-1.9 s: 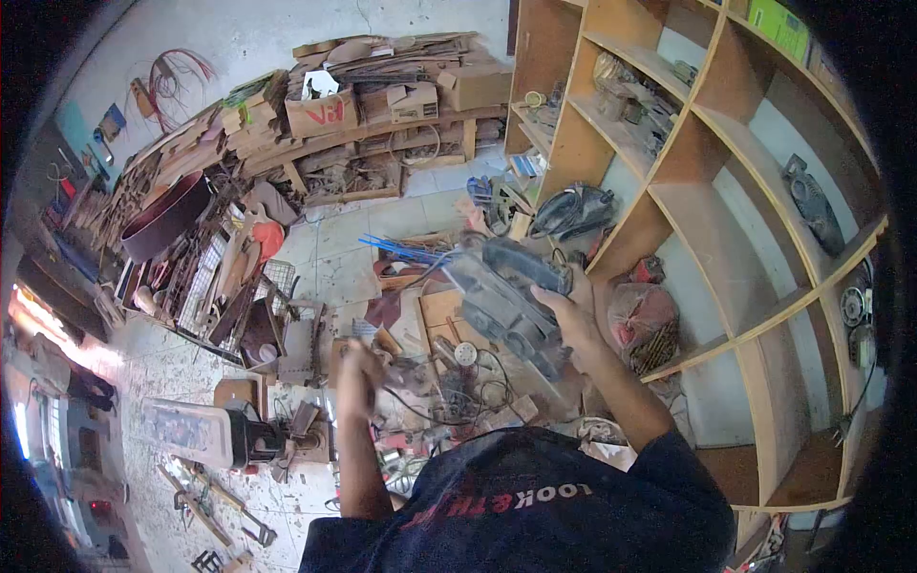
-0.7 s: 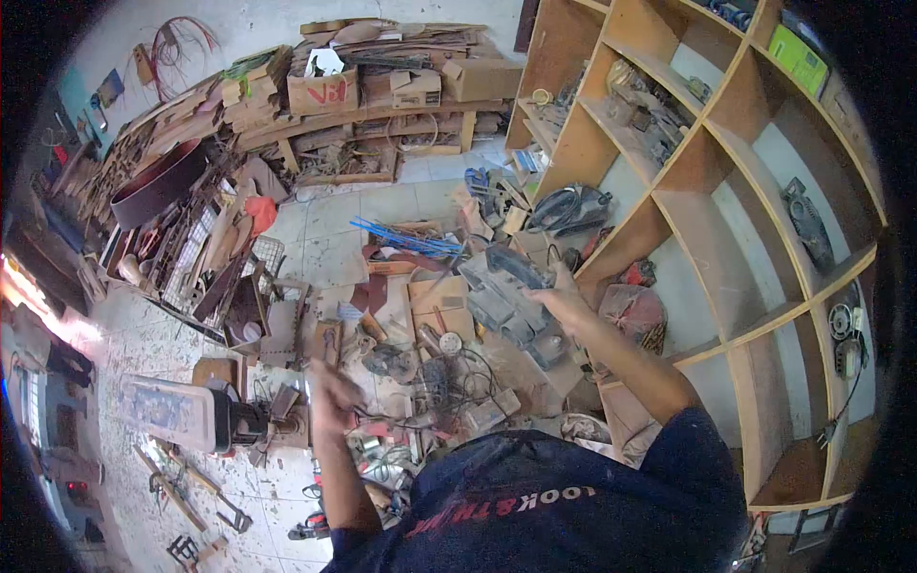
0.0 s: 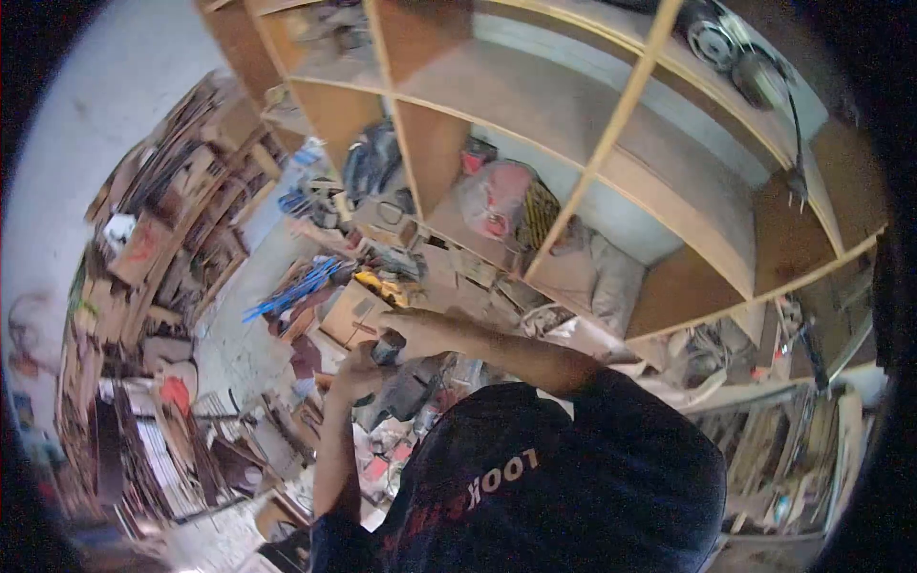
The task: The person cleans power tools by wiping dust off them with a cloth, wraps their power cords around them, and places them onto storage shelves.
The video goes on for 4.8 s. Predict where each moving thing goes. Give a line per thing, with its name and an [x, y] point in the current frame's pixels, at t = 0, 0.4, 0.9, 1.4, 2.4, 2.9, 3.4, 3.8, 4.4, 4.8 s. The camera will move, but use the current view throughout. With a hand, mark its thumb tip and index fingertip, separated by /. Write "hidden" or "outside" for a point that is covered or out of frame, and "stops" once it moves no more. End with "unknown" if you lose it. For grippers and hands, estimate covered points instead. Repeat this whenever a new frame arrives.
grey and red corded belt sander: [398, 381] [396, 366] [375, 351] [402, 372] [364, 384] [348, 382] [331, 356] [319, 342] [336, 359] [357, 379]
dusty beige cloth: [613, 284] [601, 266] [581, 310] [394, 273] [340, 324] [348, 331] [338, 303] [336, 329] [286, 274] [295, 309]
left hand: [401, 369]/[391, 349] [385, 361]/[376, 341] [373, 352]/[357, 330] [400, 379]/[378, 345] [360, 382]/[342, 349] [300, 341]/[321, 338] [276, 322]/[289, 321] [291, 311]/[287, 316] [317, 332]/[299, 323] [349, 381]/[320, 354]
right hand: [405, 352]/[385, 322] [579, 290]/[584, 282] [570, 288]/[574, 282] [394, 254]/[394, 251] [366, 321]/[352, 321] [339, 332]/[335, 321] [346, 288]/[341, 286] [381, 378]/[362, 371] [341, 319]/[329, 305] [342, 295]/[335, 289]

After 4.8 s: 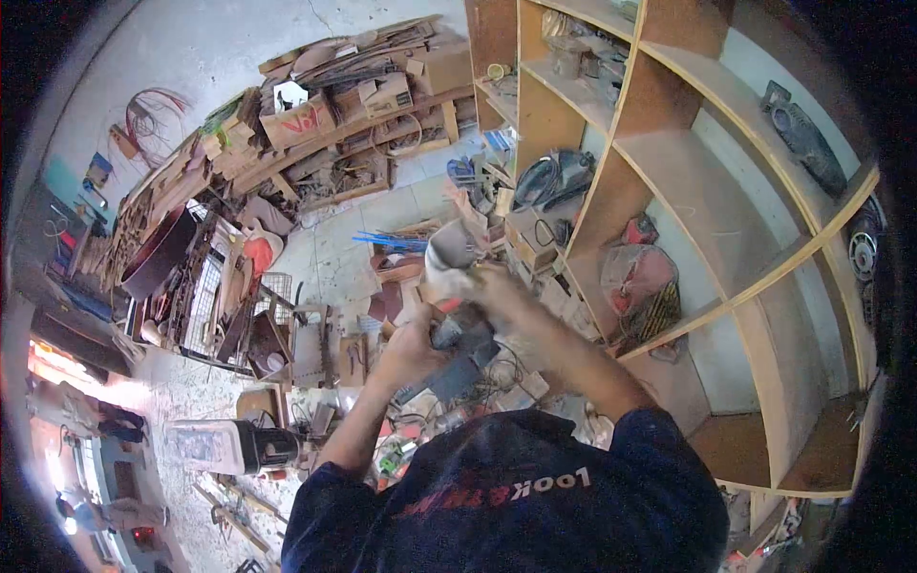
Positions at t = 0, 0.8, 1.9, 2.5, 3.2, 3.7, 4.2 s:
grey and red corded belt sander: [458, 351] [429, 348] [440, 336] [439, 334] [443, 341] [439, 344] [447, 327]
dusty beige cloth: [450, 262] [434, 288] [433, 240] [452, 272] [471, 288] [466, 294] [500, 303]
left hand: [450, 348]/[442, 311] [411, 330]/[415, 312] [425, 317]/[418, 304] [435, 320]/[426, 311] [432, 311]/[446, 295] [418, 317]/[440, 304] [432, 317]/[441, 301]
right hand: [482, 277]/[479, 268] [448, 306]/[436, 291] [441, 232]/[436, 219] [460, 297]/[445, 271] [467, 329]/[459, 311] [464, 349]/[464, 339] [498, 306]/[482, 309]

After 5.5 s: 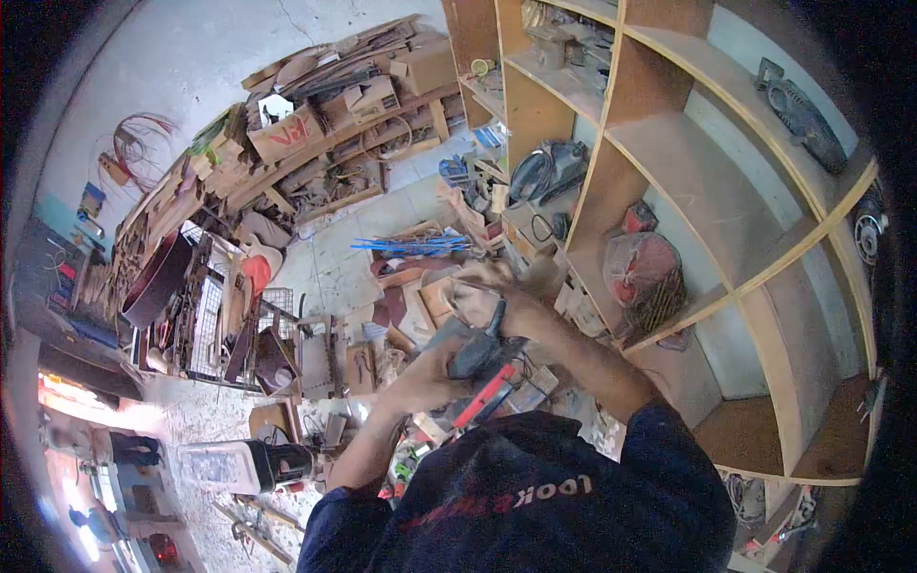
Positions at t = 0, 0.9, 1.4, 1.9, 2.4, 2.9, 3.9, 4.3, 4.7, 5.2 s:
grey and red corded belt sander: [473, 367] [474, 367] [442, 355] [431, 338] [416, 331] [417, 332] [413, 380] [278, 383] [354, 386] [356, 365]
dusty beige cloth: [480, 291] [546, 298] [477, 321] [478, 358] [532, 338] [523, 356] [530, 327] [576, 336] [416, 401] [547, 375]
left hand: [473, 381]/[475, 345] [481, 379]/[479, 350] [403, 302]/[459, 306] [386, 293]/[414, 294] [385, 301]/[385, 300] [384, 296]/[386, 294] [404, 387]/[403, 377] [284, 374]/[283, 373] [341, 370]/[349, 368] [322, 342]/[334, 339]
right hand: [472, 305]/[461, 292] [560, 283]/[550, 276] [439, 334]/[441, 309] [467, 382]/[466, 373] [478, 346]/[484, 330] [471, 344]/[471, 323] [506, 314]/[508, 289] [558, 313]/[563, 309] [378, 367]/[390, 367] [532, 378]/[533, 368]

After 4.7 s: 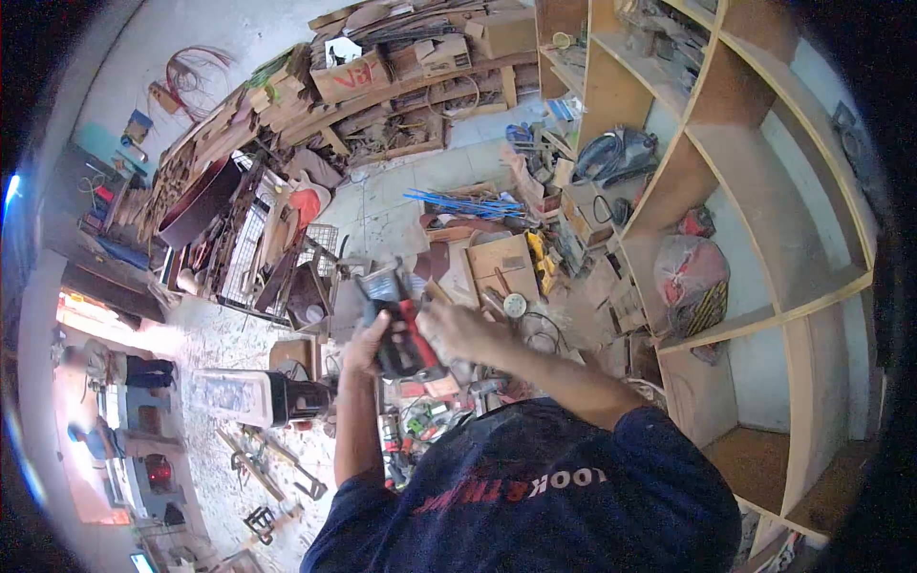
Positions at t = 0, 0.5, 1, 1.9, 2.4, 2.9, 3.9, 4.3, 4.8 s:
grey and red corded belt sander: [397, 329] [402, 309] [361, 310] [378, 302] [423, 326] [457, 319] [376, 292] [451, 306] [490, 314]
dusty beige cloth: [458, 355] [587, 355] [511, 348] [636, 398] [459, 376] [535, 382] [705, 452] [802, 360] [802, 360]
left hand: [387, 310]/[395, 310] [371, 279]/[383, 279] [372, 307]/[372, 303] [360, 279]/[358, 283] [428, 308]/[434, 312] [443, 287]/[449, 288] [353, 267]/[357, 269] [453, 279]/[460, 286] [494, 309]/[488, 318]
right hand: [429, 313]/[439, 315] [576, 355]/[578, 345] [496, 340]/[498, 332] [628, 366]/[635, 361] [433, 328]/[442, 325] [525, 366]/[531, 355] [757, 426]/[758, 423] [860, 378]/[865, 374] [493, 340]/[529, 260]

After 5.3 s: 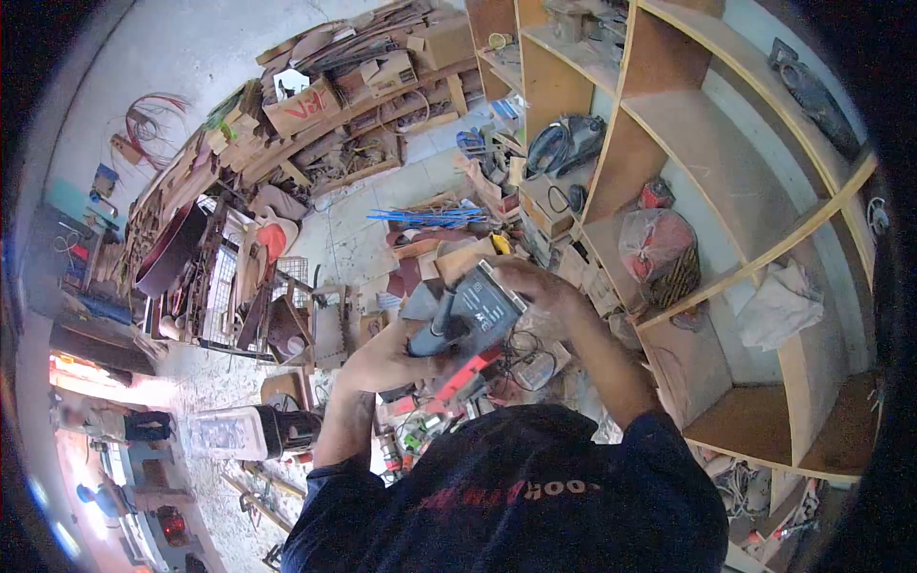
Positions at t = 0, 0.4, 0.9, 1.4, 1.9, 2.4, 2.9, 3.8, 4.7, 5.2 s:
grey and red corded belt sander: [461, 332] [465, 317] [379, 250] [454, 307] [379, 230] [414, 260] [419, 258] [436, 262] [429, 249] [436, 291]
left hand: [449, 365]/[451, 340] [413, 357]/[423, 330] [335, 245]/[334, 254] [408, 352]/[409, 334] [363, 254]/[360, 249] [327, 297]/[346, 285] [397, 286]/[397, 276] [407, 284]/[409, 269] [356, 282]/[371, 256] [409, 328]/[410, 312]
right hand: [489, 270]/[466, 258] [412, 230]/[427, 251] [525, 372]/[537, 373] [403, 239]/[405, 243] [549, 343]/[555, 332] [428, 285]/[437, 294] [509, 186]/[520, 174] [536, 270]/[532, 239] [471, 343]/[474, 356] [558, 199]/[571, 183]

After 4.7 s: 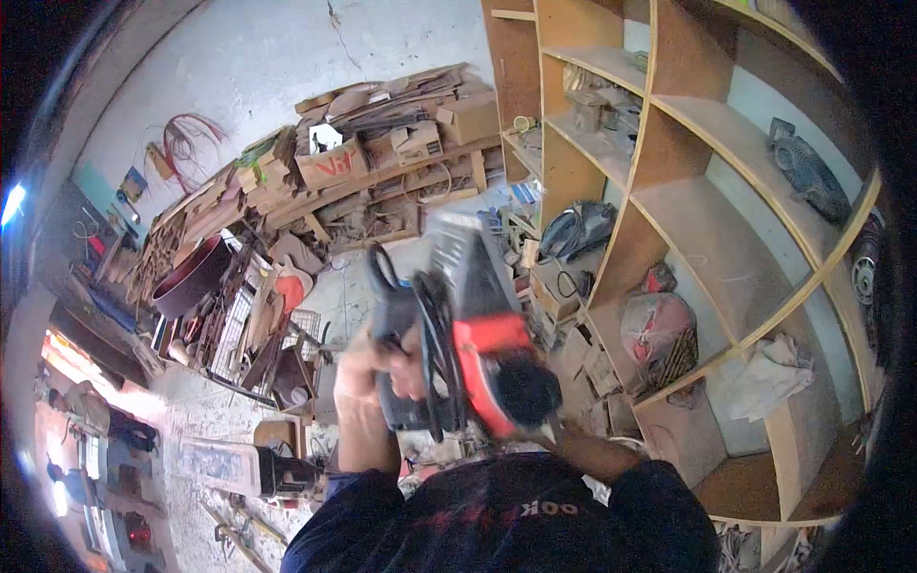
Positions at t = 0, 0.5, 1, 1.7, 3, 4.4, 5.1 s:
grey and red corded belt sander: [458, 337] [458, 370] [468, 357] [486, 369] [644, 200] [716, 74] [715, 75]
left hand: [397, 357]/[409, 336] [432, 398]/[433, 385] [395, 382]/[406, 365] [479, 378]/[475, 374] [594, 260]/[586, 254] [683, 74]/[679, 58] [713, 129]/[678, 59]
right hand: [477, 416]/[478, 428] [566, 305]/[578, 290] [461, 422]/[466, 425] [567, 362]/[575, 339] [569, 321]/[650, 268] [697, 88]/[738, 106] [707, 98]/[722, 83]

